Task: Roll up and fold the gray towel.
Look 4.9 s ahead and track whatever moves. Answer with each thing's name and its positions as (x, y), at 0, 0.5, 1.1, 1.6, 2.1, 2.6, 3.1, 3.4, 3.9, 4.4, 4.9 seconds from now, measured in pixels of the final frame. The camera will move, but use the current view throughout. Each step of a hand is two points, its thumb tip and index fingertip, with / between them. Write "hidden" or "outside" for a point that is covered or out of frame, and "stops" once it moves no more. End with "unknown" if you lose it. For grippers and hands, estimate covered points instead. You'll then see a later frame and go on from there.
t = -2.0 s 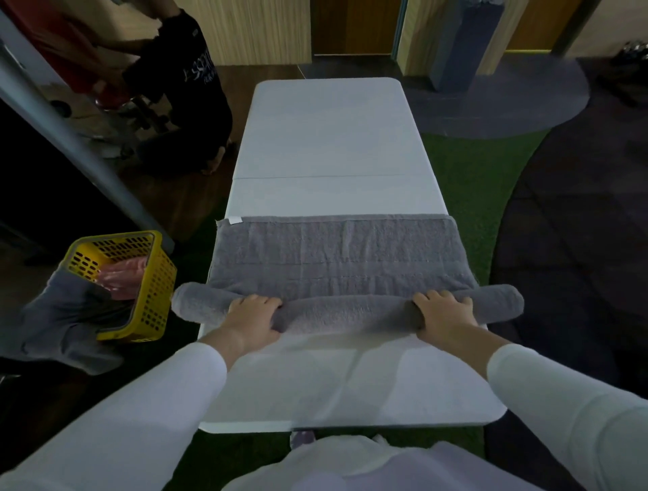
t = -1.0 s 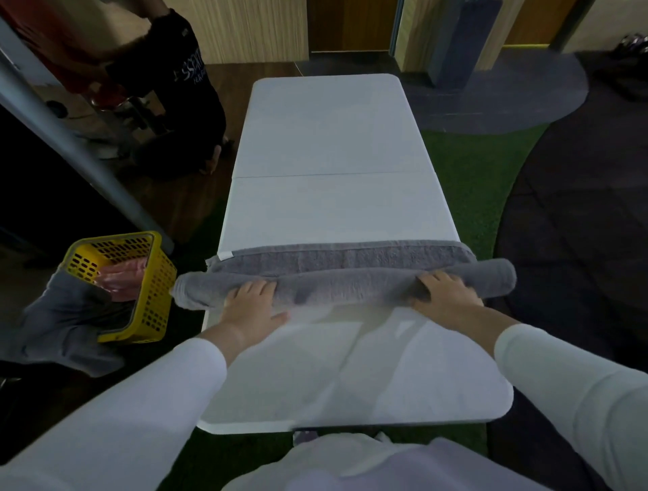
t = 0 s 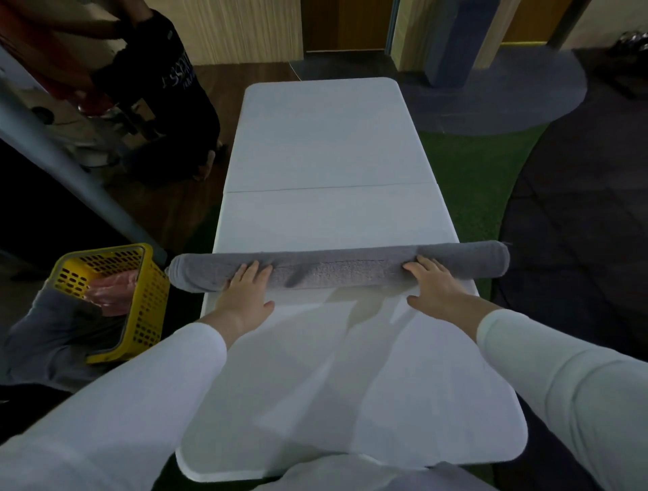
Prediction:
gray towel: (341, 268) (337, 241) (339, 256) (343, 340) (355, 400) (343, 401) (292, 391) (293, 381) (319, 381) (339, 345) (345, 348)
left hand: (273, 299)/(267, 263) (267, 242)/(263, 227) (268, 262)/(270, 242) (279, 328)/(286, 306) (296, 362)/(300, 317) (243, 352)/(264, 318) (229, 393)/(228, 327) (223, 382)/(235, 311) (260, 377)/(275, 304) (315, 383)/(290, 321) (296, 382)/(299, 316)
right hand: (407, 297)/(405, 263) (399, 242)/(402, 224) (399, 262)/(398, 244) (402, 316)/(391, 297) (383, 338)/(386, 290) (349, 326)/(348, 278) (287, 371)/(257, 307) (289, 365)/(277, 315) (318, 365)/(312, 336) (389, 383)/(362, 301) (395, 368)/(373, 315)

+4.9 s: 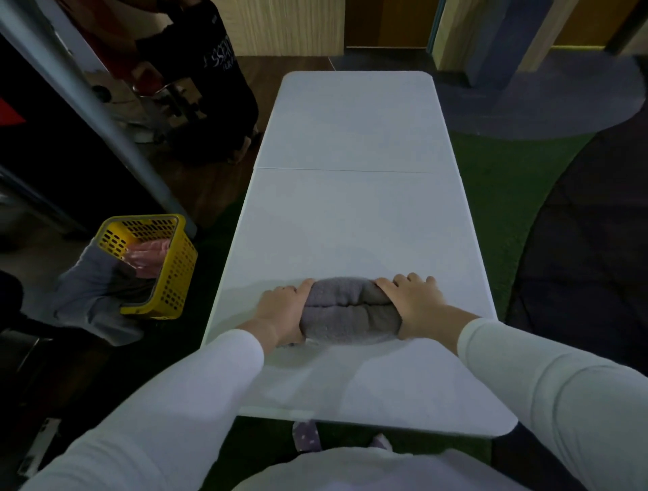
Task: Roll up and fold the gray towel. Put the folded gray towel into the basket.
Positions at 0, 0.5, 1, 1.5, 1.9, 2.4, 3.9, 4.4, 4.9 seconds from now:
gray towel: (349, 310) (283, 294) (114, 313) (28, 307) (36, 250) (64, 208) (156, 245) stops
gray towel: (96, 294) (96, 294) (96, 294) (96, 294) (96, 294) (96, 294) (96, 294) (96, 294) (72, 283)
left hand: (301, 334)/(311, 276) (241, 329)/(229, 290) (39, 361)/(25, 321) outside outside (10, 214)/(5, 190) (125, 247)/(129, 230) (98, 252)/(99, 238) (66, 300)/(72, 293)
right hand: (395, 333)/(379, 284) (329, 300)/(306, 263) (146, 319)/(121, 276) (53, 307)/(35, 266) (53, 244)/(48, 218) (75, 205)/(75, 179) (158, 246)/(162, 226) (137, 244)/(142, 237) (95, 294)/(101, 288)

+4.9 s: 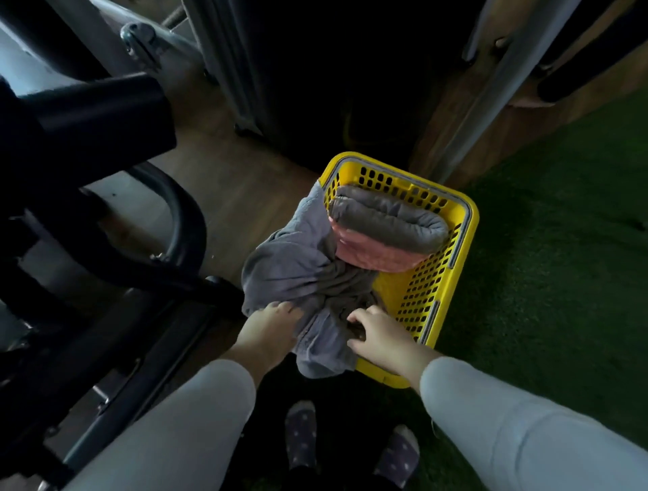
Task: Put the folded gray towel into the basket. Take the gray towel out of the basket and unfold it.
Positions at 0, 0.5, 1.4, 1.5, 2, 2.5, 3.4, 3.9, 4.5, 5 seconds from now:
gray towel: (304, 289) (292, 308) (427, 394) (565, 453) hidden hidden hidden hidden hidden hidden
left hand: (298, 331)/(302, 311) (303, 322)/(302, 313) (377, 292)/(381, 286) (423, 269)/(425, 268) unknown
right hand: (347, 342)/(349, 320) (333, 340)/(333, 333) (445, 306)/(440, 312) (496, 292)/(489, 300) unknown

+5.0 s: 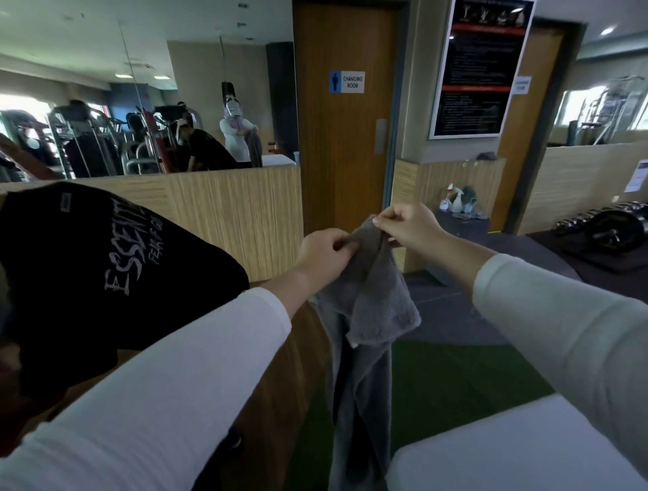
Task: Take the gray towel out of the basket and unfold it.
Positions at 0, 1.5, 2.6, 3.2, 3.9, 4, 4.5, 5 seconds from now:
gray towel: (367, 329) (360, 334) (367, 332) (376, 354) (374, 337) (373, 334) (379, 333) (403, 321)
left hand: (355, 242)/(354, 249) (356, 216)/(350, 229) (343, 214)/(346, 225) (373, 238)/(377, 239) (330, 194)/(330, 195) (314, 189)/(312, 190) (355, 217)/(352, 210) (375, 206)/(374, 223)
right hand: (374, 219)/(375, 223) (376, 239)/(381, 237) (388, 245)/(388, 243) (380, 246)/(381, 250) (389, 256)/(389, 266) (396, 253)/(399, 266) (396, 224)/(390, 229) (408, 246)/(418, 244)

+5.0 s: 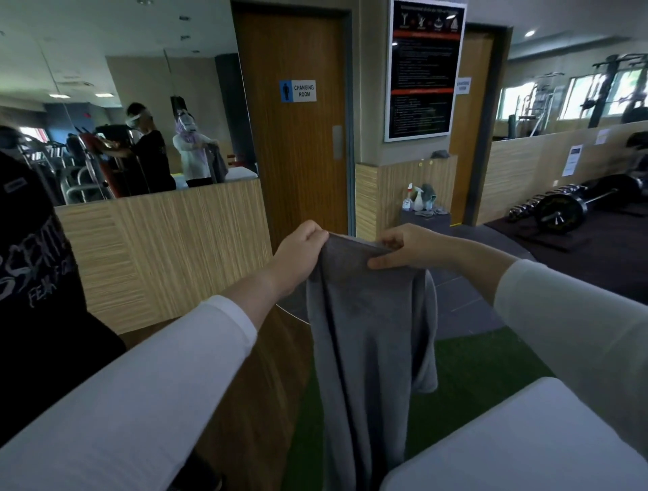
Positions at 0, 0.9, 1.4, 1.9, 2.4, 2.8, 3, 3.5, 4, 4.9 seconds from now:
gray towel: (370, 349) (357, 309) (361, 308) (382, 314) (382, 312) (380, 279) (381, 256) (410, 231) (479, 251) outside
left hand: (327, 227)/(328, 245) (333, 182)/(321, 205) (315, 194)/(322, 199) (326, 200)/(327, 209) (337, 197)/(331, 208) (337, 172)/(333, 183) (344, 153)/(339, 164) (368, 126)/(363, 137) (438, 130)/(432, 142) outside
right hand: (366, 266)/(377, 262) (454, 210)/(450, 210) (459, 210)/(454, 214) (477, 232)/(481, 236) (487, 218)/(480, 218) (486, 189)/(481, 190) (489, 169)/(486, 170) (526, 117)/(519, 120) (636, 102)/(626, 102) outside

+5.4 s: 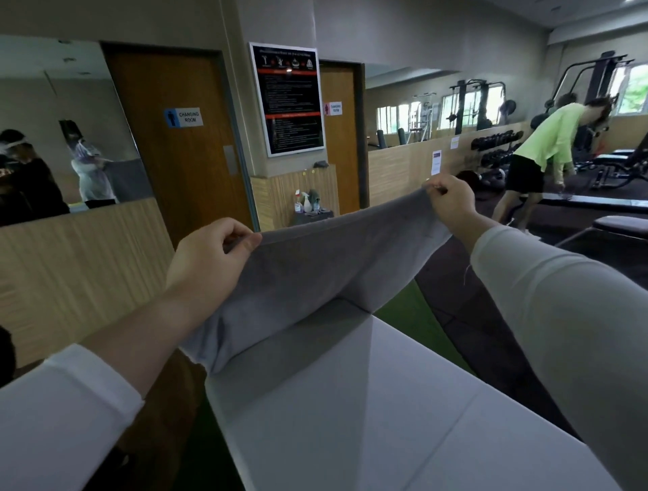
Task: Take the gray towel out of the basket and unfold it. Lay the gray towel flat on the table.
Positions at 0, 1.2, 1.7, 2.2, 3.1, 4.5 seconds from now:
gray towel: (319, 273) outside outside outside outside outside
left hand: (258, 232)/(259, 239) outside outside unknown
right hand: (432, 188)/(426, 186) outside outside outside outside outside

